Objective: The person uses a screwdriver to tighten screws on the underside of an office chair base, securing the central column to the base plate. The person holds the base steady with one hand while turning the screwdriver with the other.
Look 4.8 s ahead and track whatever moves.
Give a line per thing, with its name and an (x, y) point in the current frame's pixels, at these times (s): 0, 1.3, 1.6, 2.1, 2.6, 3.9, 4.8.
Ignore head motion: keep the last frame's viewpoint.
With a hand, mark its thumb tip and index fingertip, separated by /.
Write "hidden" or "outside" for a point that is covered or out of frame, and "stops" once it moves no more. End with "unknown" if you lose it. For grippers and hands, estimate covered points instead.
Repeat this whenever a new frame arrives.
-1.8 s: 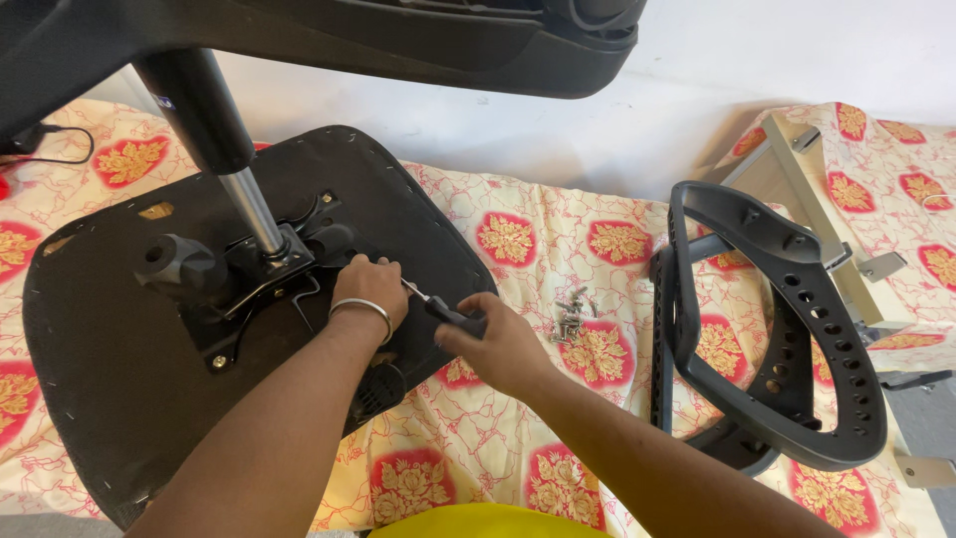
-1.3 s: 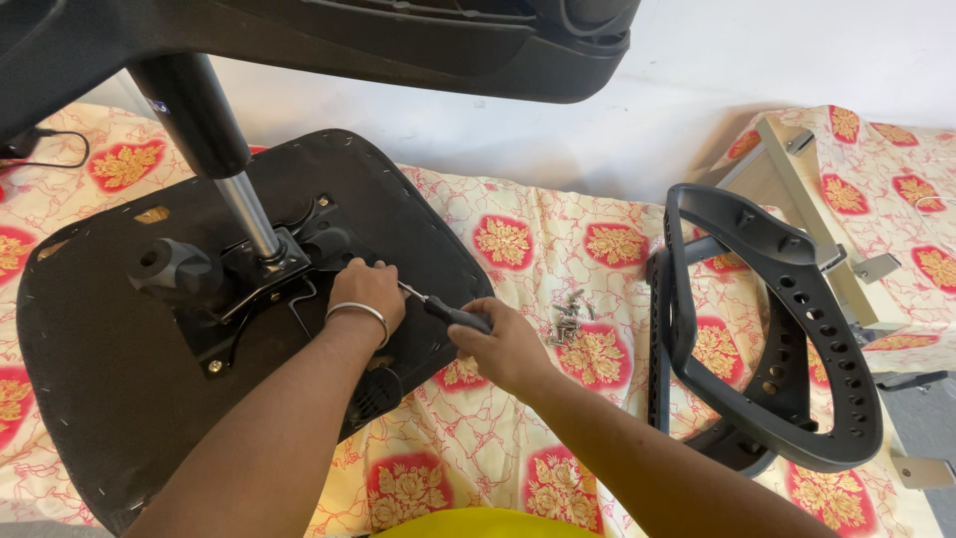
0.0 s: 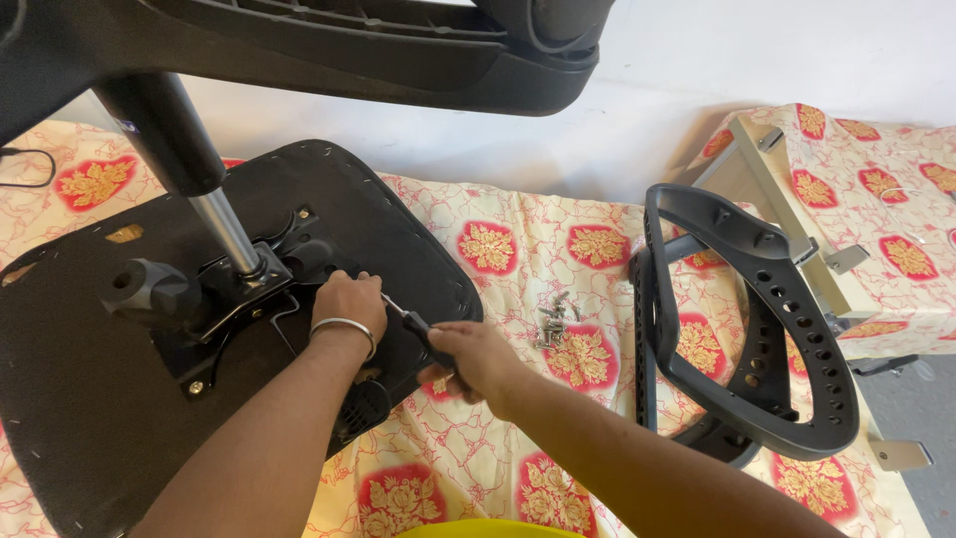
right hand: (436, 337)/(423, 332) (426, 345)/(430, 308) (432, 352)/(419, 307) (445, 367)/(420, 315) (420, 362)/(408, 309) (444, 350)/(419, 304) (415, 347)/(412, 328)

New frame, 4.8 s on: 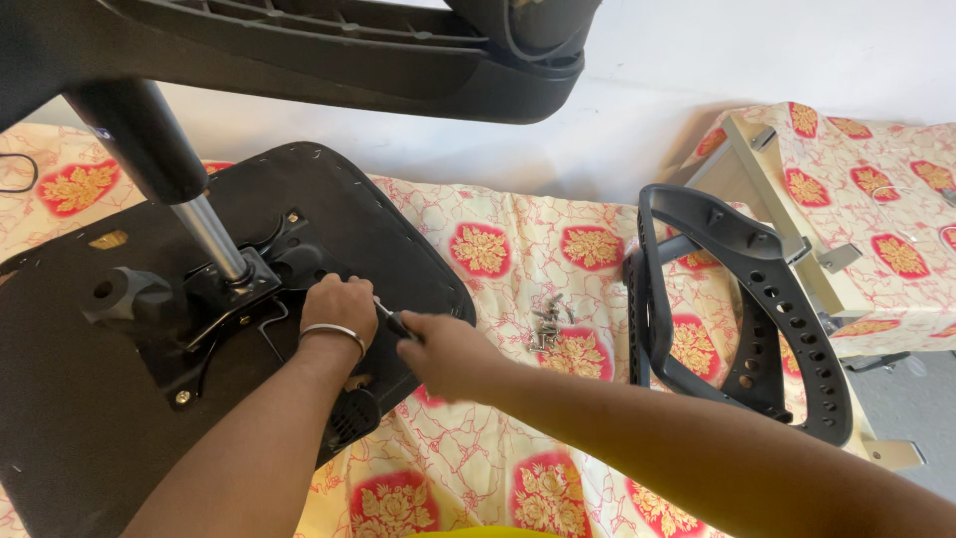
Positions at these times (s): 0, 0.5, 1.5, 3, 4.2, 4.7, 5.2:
left hand: (368, 294)/(360, 299) (367, 295)/(359, 299) (369, 295)/(357, 299) (374, 294)/(357, 299) (373, 303)/(354, 277) (373, 308)/(347, 287) (375, 309)/(350, 289)
right hand: (406, 352)/(403, 333) (428, 370)/(401, 322) (433, 365)/(393, 320) (399, 338)/(389, 318) (426, 360)/(416, 316) (419, 353)/(408, 313) (432, 341)/(400, 310)

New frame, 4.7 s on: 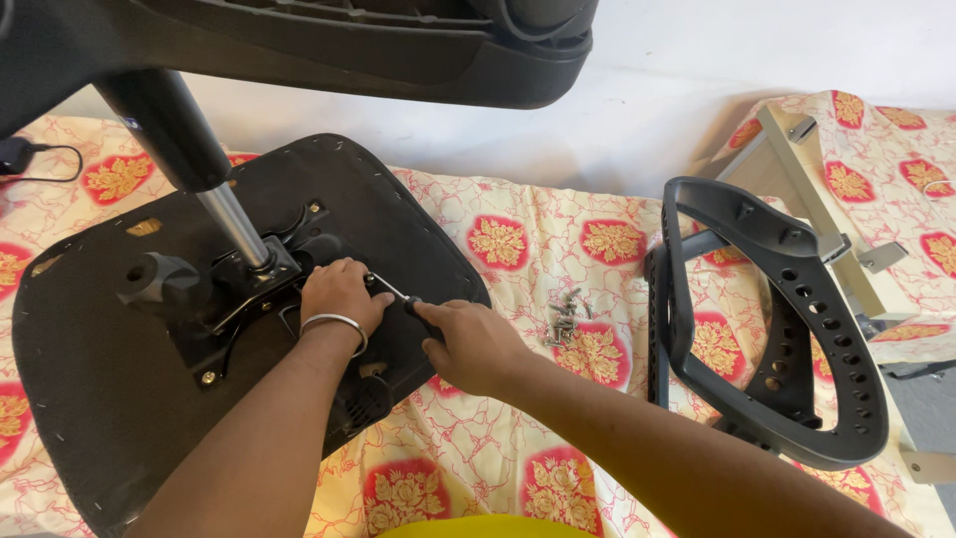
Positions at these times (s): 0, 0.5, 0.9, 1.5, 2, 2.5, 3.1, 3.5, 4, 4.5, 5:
black-handled screwdriver: (412, 305) (411, 297) (405, 280) (402, 257) (398, 260) (402, 276) (415, 304) (421, 314) (421, 313) (417, 320) (423, 330)
right hand: (430, 346)/(420, 306) (443, 334)/(412, 302) (436, 299)/(412, 285) (417, 277)/(412, 252) (422, 270)/(408, 260) (425, 295)/(403, 272) (435, 348)/(422, 307) (449, 364)/(417, 326) (434, 357)/(426, 310) (426, 334)/(420, 312) (436, 354)/(428, 333)

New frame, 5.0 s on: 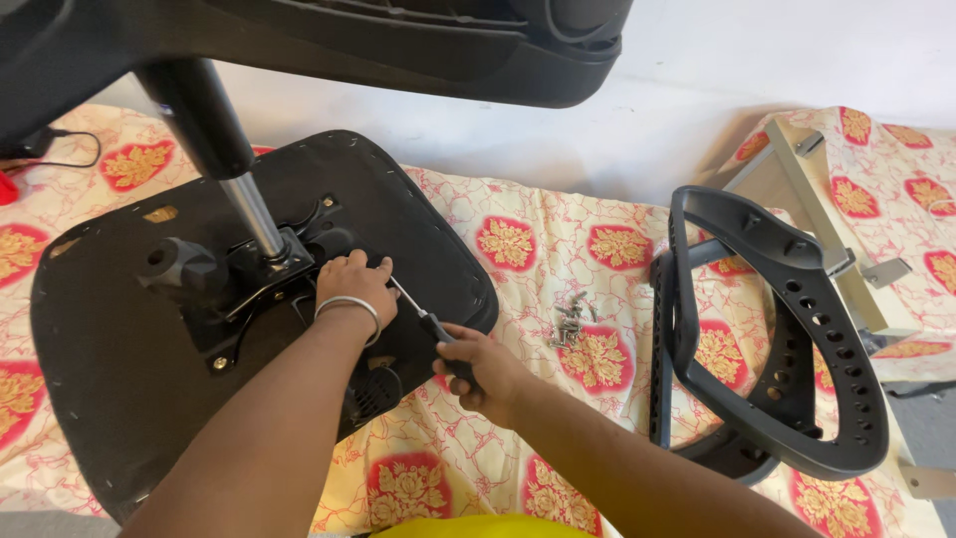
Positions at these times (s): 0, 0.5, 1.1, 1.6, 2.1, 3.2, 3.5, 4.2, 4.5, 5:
black-handled screwdriver: (433, 326) (400, 296) (197, 275) (79, 282) (264, 399) (217, 380) (217, 377) (186, 299) (135, 302) (164, 299)
left hand: (396, 290)/(386, 261) (389, 308)/(383, 265) (339, 326)/(338, 303) (310, 347)/(288, 307) (260, 353)/(229, 308) (254, 343)/(240, 324) (257, 342)/(246, 325) (280, 342)/(271, 328) (282, 336)/(276, 326) (279, 333)/(278, 322)
right hand: (446, 349)/(437, 329) (386, 379)/(397, 349) (150, 384)/(176, 380) (29, 403)/(77, 395) (261, 456)/(288, 401) (226, 437)/(239, 380) (224, 429)/(239, 375) (194, 305)/(193, 256) (153, 280)/(92, 225) (163, 275)/(151, 222)

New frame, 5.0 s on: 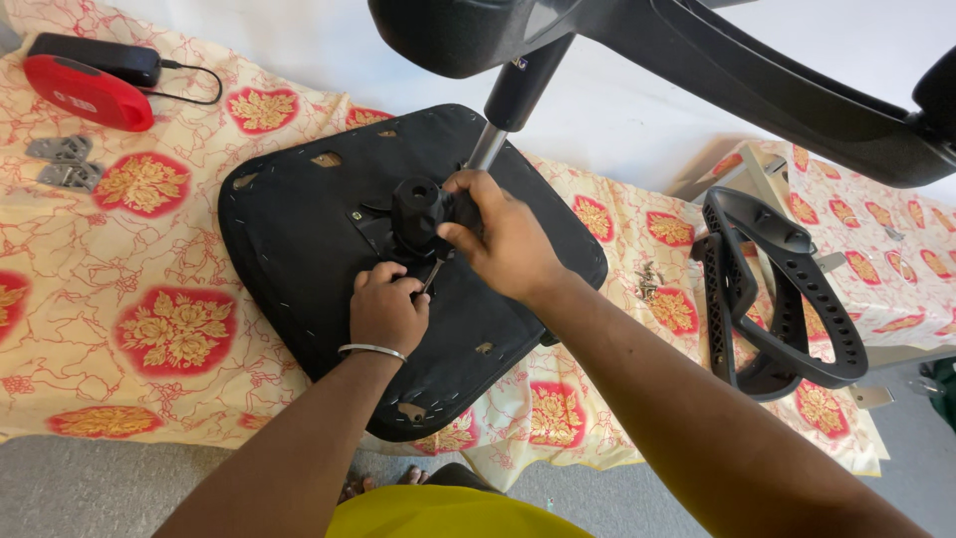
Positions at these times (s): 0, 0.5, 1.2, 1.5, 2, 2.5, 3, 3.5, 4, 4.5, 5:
right hand: (443, 231)/(453, 184) (444, 242)/(437, 181) (449, 237)/(466, 186) (457, 229)/(469, 179) (467, 228)/(476, 193) (472, 233)/(464, 196) (453, 224)/(485, 211) (467, 233)/(480, 203) (468, 237)/(444, 194) (470, 230)/(482, 198) (471, 233)/(473, 199)

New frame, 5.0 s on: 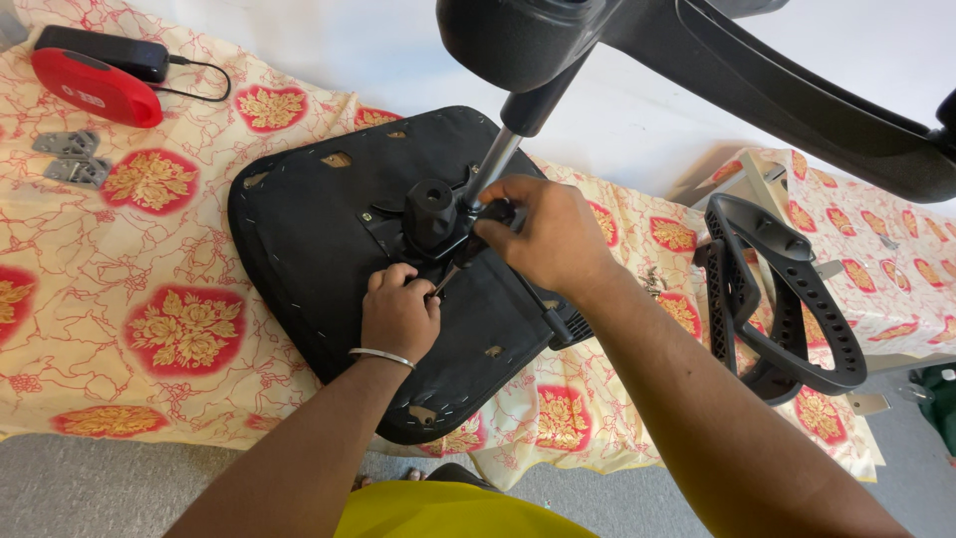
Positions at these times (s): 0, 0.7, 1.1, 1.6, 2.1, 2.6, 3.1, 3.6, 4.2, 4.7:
black-handled screwdriver: (465, 253) (466, 247) (471, 253) (473, 251) (480, 254) (480, 254) (490, 261) (485, 265) (492, 261) (504, 262)
left hand: (435, 300)/(429, 291) (432, 299)/(427, 289) (433, 299)/(426, 288) (431, 299)/(426, 289) (433, 301)/(428, 290) (431, 302)/(428, 292) (431, 304)/(428, 295) (432, 316)/(428, 287) stops
right hand: (486, 235)/(488, 202) (511, 235)/(475, 200) (483, 241)/(493, 202) (494, 243)/(500, 202) (505, 248)/(481, 209) (495, 242)/(506, 210) (510, 254)/(513, 219) (501, 267)/(506, 232) (503, 259)/(512, 218) (519, 258)/(518, 208)

